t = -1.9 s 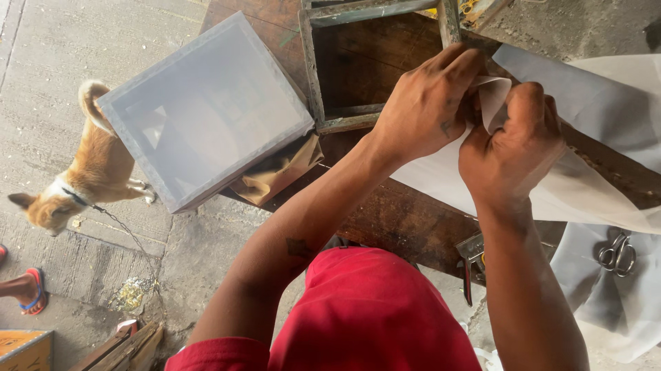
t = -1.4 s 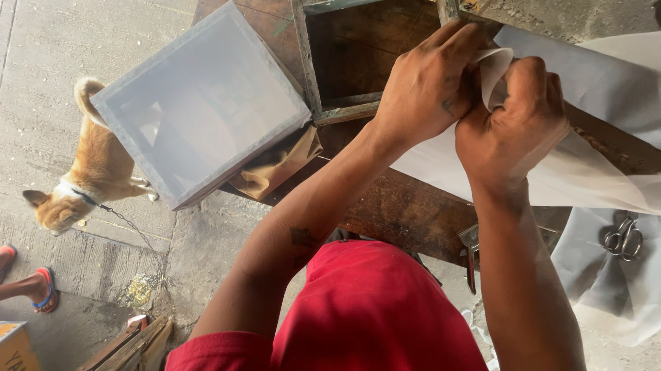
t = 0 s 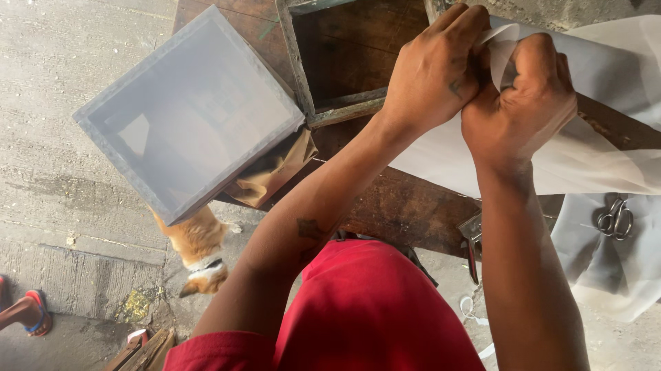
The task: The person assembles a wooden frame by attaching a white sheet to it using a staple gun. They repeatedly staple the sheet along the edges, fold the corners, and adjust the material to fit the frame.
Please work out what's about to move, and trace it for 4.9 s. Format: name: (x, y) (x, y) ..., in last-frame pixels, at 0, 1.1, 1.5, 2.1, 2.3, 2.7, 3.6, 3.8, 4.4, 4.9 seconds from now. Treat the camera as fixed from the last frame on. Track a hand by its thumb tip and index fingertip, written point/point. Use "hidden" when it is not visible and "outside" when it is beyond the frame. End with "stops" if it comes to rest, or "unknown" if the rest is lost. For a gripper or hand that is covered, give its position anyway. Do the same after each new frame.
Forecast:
white mesh sheet: (491, 149) (476, 149) (477, 153) (496, 145) (518, 167) (547, 184) (566, 197) (561, 192) (552, 188) (558, 189)
brown wooden frame: (578, 115) (596, 134) (588, 163) (586, 181) (585, 181) (606, 166) (620, 188) (621, 182) (608, 172) (614, 171)
left hand: (481, 46)/(483, 31) (489, 91)/(483, 53) (484, 144)/(487, 96) (481, 175)/(471, 95) (463, 199)/(445, 137) (470, 182)/(477, 181) (459, 188)/(447, 165) (465, 181)/(456, 163) (448, 177)/(418, 175) (447, 180)/(436, 184)
right hand: (486, 52)/(504, 76) (509, 60)/(517, 81) (491, 85)/(505, 116) (479, 124)/(489, 132) (475, 135)/(488, 146) (501, 171)/(512, 133) (520, 149)/(511, 175) (515, 150)/(508, 166) (505, 153)/(497, 161) (527, 184)/(502, 163)

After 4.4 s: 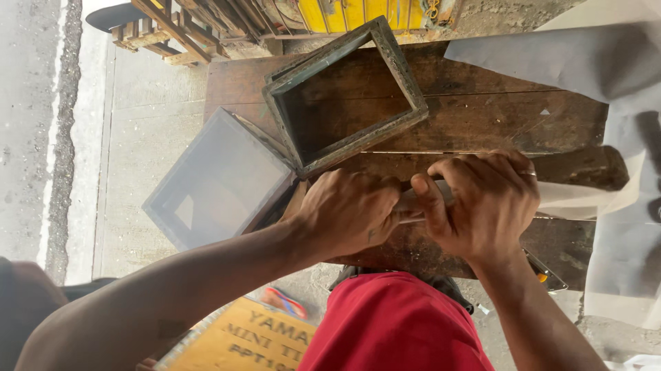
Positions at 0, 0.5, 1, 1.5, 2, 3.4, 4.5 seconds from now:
white mesh sheet: (491, 198) (485, 200) (491, 200) (442, 201) (447, 210) (391, 216) (401, 217)
brown wooden frame: (537, 173) (531, 173) (539, 176) (487, 183) (496, 180) (432, 184) (453, 194)
left hand: (398, 206)/(374, 209) (389, 209)/(386, 214) (410, 219)/(386, 213) (426, 200)/(438, 186) (433, 204)/(449, 185) (369, 247)/(354, 185) (362, 234)/(355, 205)
right hand: (420, 179)/(439, 183) (422, 205)/(435, 185) (416, 208)/(438, 186) (440, 196)/(444, 160) (460, 165)/(455, 165) (371, 221)/(372, 207) (386, 208)/(377, 203)

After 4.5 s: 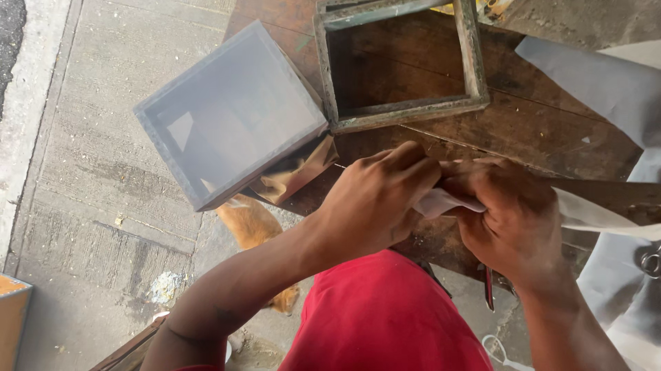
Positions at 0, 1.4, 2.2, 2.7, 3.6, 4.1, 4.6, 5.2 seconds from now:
white mesh sheet: (475, 204) (475, 198) (448, 183) (447, 187) (464, 192) (442, 179) (462, 225) (450, 216)
brown wooden frame: (553, 196) (544, 199) (553, 195) (557, 201) (558, 206) (546, 214) (570, 209) (539, 205)
metal staple gun: (490, 283) (490, 283) (490, 283) (490, 283) (490, 283) (490, 283) (490, 283) (464, 277)
left hand: (421, 209)/(431, 177) (435, 202)/(435, 170) (403, 216)/(381, 164) (394, 214)/(379, 171) (445, 191)/(458, 136) (342, 233)/(353, 219) (476, 286)/(477, 280) (470, 290)/(470, 278)
right hand: (452, 189)/(449, 181) (460, 170)/(456, 176) (435, 164)/(458, 173) (437, 172)/(460, 179) (461, 165)/(474, 185) (447, 170)/(477, 182) (438, 165)/(470, 171) (428, 153)/(473, 166)

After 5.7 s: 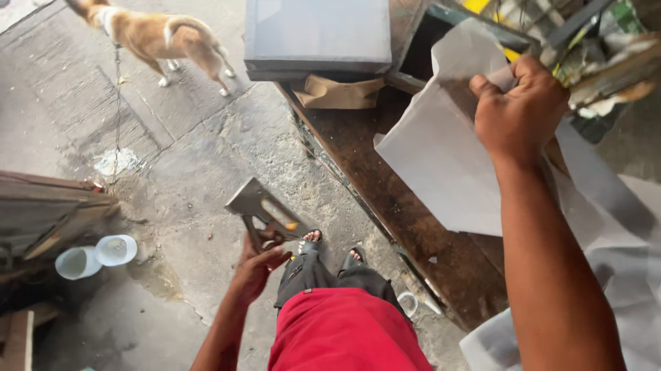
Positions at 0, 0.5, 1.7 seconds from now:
brown wooden frame: (532, 144) (537, 142) (522, 165)
metal staple gun: (265, 212) (317, 218) (434, 99)
left hand: (281, 250)/(270, 230) (314, 258)/(304, 219) (398, 141)/(380, 141)
right hand: (478, 81)/(499, 92) (473, 82)/(496, 91) (468, 85)/(483, 96)

